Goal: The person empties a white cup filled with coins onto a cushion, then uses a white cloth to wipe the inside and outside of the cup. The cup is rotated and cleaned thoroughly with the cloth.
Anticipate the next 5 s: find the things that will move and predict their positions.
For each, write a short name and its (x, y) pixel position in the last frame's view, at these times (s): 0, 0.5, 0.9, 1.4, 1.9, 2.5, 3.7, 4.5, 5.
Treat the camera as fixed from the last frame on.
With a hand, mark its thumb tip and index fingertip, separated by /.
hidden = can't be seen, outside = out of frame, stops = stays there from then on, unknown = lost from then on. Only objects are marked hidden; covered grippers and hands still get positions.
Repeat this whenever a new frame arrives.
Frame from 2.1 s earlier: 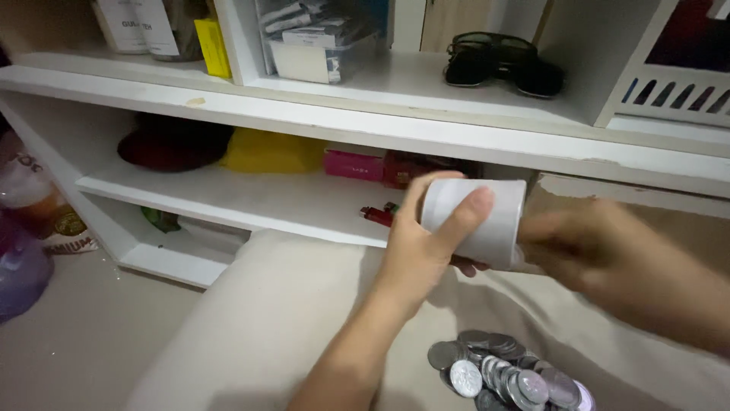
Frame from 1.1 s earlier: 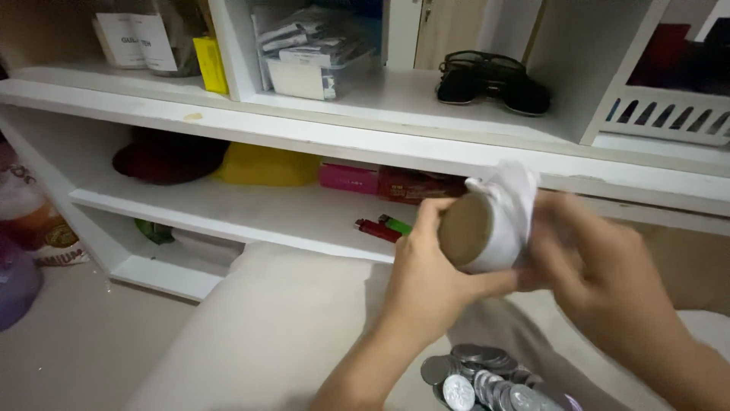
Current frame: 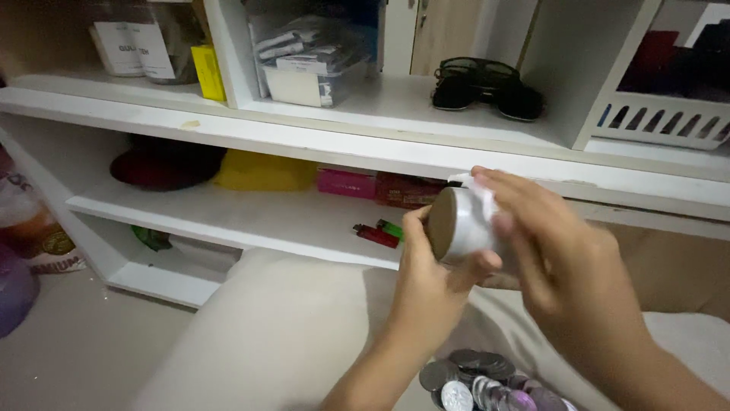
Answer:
white ceramic cup: (468, 226) (482, 221) (483, 209) (491, 214) (508, 229) (464, 214) (456, 226) (462, 250) (446, 241)
white cloth: (481, 199) (483, 234) (463, 225) (544, 180) (554, 214) (507, 251) (600, 244) (541, 223) (547, 247)
left hand: (492, 254)/(444, 215) (458, 199)/(513, 189) (414, 196)/(501, 189) (481, 213)/(476, 200) (459, 210)/(485, 215) (438, 198)/(434, 197) (400, 195)/(473, 217) (409, 212)/(468, 212) (397, 209)/(468, 214)
right hand: (505, 220)/(477, 190) (533, 251)/(481, 225) (512, 261)/(465, 224) (534, 214)/(512, 189) (548, 261)/(532, 221) (506, 281)/(517, 237) (617, 302)/(631, 305) (527, 226)/(525, 245) (578, 218)/(545, 233)

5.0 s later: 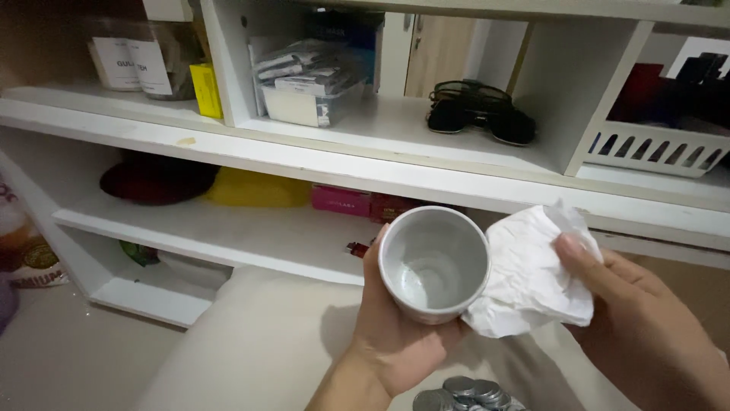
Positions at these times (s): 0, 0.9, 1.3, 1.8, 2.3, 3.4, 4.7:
white ceramic cup: (433, 265) (451, 278) (441, 303) (424, 281) (451, 297) (448, 293) (430, 244)
white cloth: (532, 272) (569, 268) (540, 290) (527, 275) (527, 287) (543, 279) (569, 298)
left hand: (386, 232)/(455, 237) (424, 272)/(461, 250) (413, 315)/(399, 268) (433, 320)/(380, 250) (403, 254)/(432, 257) (410, 241)/(474, 270) (396, 200)/(437, 224)
right hand: (561, 244)/(529, 257) (569, 234)/(546, 243) (522, 271)/(511, 271) (559, 287)/(534, 272) (562, 269)/(534, 270) (564, 282)/(531, 298) (593, 246)/(585, 266)

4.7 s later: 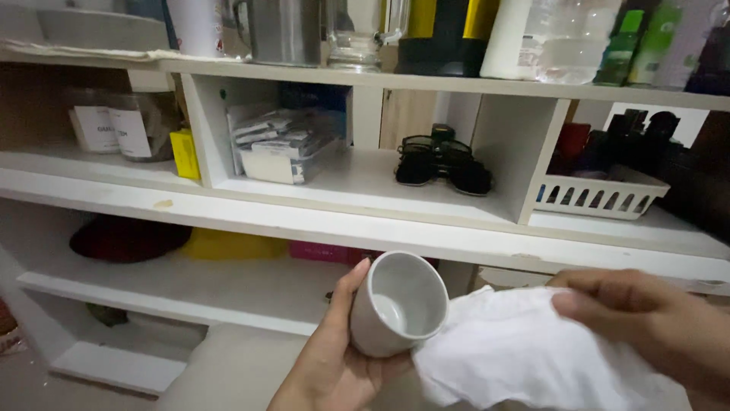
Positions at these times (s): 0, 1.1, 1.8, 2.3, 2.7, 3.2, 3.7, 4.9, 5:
white ceramic cup: (398, 304) (459, 374) (450, 336) (415, 311) (423, 324) (424, 324) (431, 312) (494, 257) (487, 250)
white cloth: (530, 348) (567, 388) (534, 361) (548, 272) (467, 305) (475, 330) (492, 311) (559, 275) (560, 263)
left hand: (364, 265)/(405, 282) (408, 304)/(456, 337) (413, 284)/(446, 303) (372, 277)/(413, 286) (408, 290)/(423, 289) (419, 296)/(423, 303) (433, 295)/(422, 294) (500, 240)/(478, 242) (498, 236)/(474, 237)
right hand: (546, 298)/(541, 317) (479, 298)/(478, 305) (510, 336)/(489, 335) (550, 256)/(583, 258) (482, 352)/(442, 320) (465, 376)/(449, 352) (478, 306)/(465, 340) (502, 277)/(474, 238) (500, 301)/(490, 245)

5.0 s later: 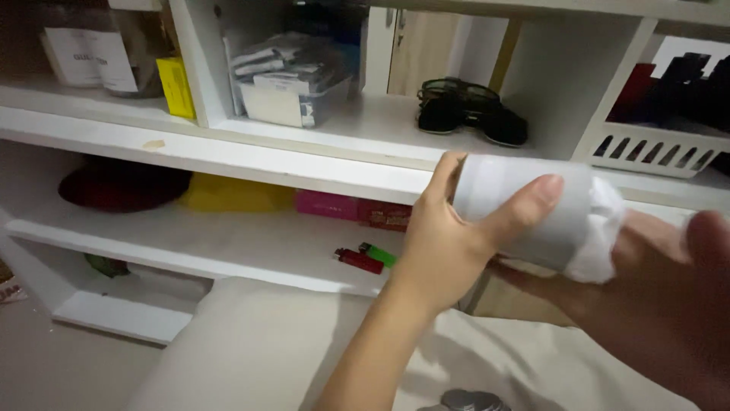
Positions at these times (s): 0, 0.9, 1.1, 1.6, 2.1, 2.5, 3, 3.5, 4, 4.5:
white ceramic cup: (525, 211) (496, 214) (508, 229) (517, 220) (506, 187) (489, 173) (535, 172) (527, 183) (509, 197) (525, 170)
white cloth: (599, 228) (566, 245) (574, 239) (592, 225) (546, 231) (539, 209) (609, 202) (573, 241) (577, 196) (596, 198)
left hand: (548, 194)/(505, 196) (522, 195)/(483, 193) (526, 197)/(498, 195) (521, 229)/(496, 177) (481, 154)/(492, 157) (467, 149)/(462, 124) (521, 195)/(488, 101) (518, 190)/(502, 156) (470, 159)/(492, 148) (483, 176)/(489, 142)
right hand: (522, 270)/(513, 206) (509, 264)/(470, 232) (485, 284)/(474, 266) (531, 241)/(495, 236) (493, 239)/(490, 245) (486, 215)/(467, 222) (563, 165)/(508, 154) (510, 236)/(500, 226) (517, 248)/(521, 265) (530, 221)/(514, 233)

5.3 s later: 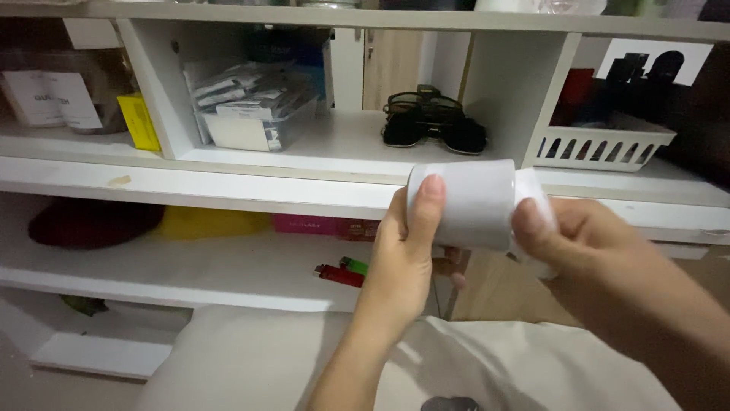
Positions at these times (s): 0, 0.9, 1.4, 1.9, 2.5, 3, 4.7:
white ceramic cup: (462, 204) (444, 190) (446, 181) (505, 179) (473, 187) (451, 169) (502, 228)
white cloth: (534, 215) (482, 185) (490, 212) (584, 172) (549, 215) (619, 178) (613, 249)
left hand: (432, 179)/(455, 203) (432, 186)/(434, 166) (385, 183)/(463, 168) (517, 216)/(446, 182) (464, 193)/(425, 138) (425, 176)/(421, 158) (478, 219)/(483, 196)
right hand: (515, 215)/(461, 257) (477, 234)/(452, 163) (521, 248)/(467, 208) (549, 212)/(569, 150) (533, 236)/(545, 233) (555, 214)/(536, 259) (698, 212)/(692, 248)

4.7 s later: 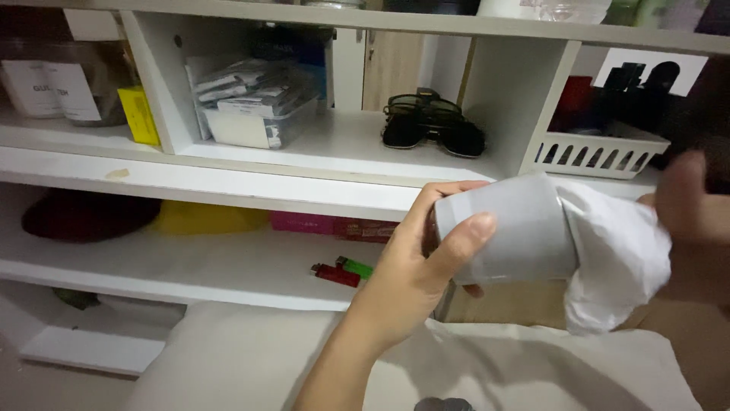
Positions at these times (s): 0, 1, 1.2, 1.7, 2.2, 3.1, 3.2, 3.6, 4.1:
white ceramic cup: (506, 231) (503, 204) (475, 200) (486, 186) (472, 205) (476, 190) (466, 193) (490, 202) (480, 199)
white cloth: (614, 253) (572, 201) (542, 226) (559, 198) (522, 215) (550, 203) (529, 232) (541, 202) (530, 208)
left hand: (485, 220)/(488, 199) (487, 213)/(452, 166) (458, 190)/(454, 179) (440, 192)/(439, 154) (494, 230)/(461, 155) (431, 181)/(442, 178) (420, 170)/(435, 165) (488, 220)/(444, 147) (495, 226)/(449, 150)
right hand: (698, 219)/(691, 254) (558, 191)/(523, 212) (523, 237)/(503, 231) (544, 209)/(530, 225) (509, 203)/(521, 211) (536, 223)/(522, 232) (524, 248)/(514, 246) (538, 184)/(516, 221) (511, 221)/(517, 189)

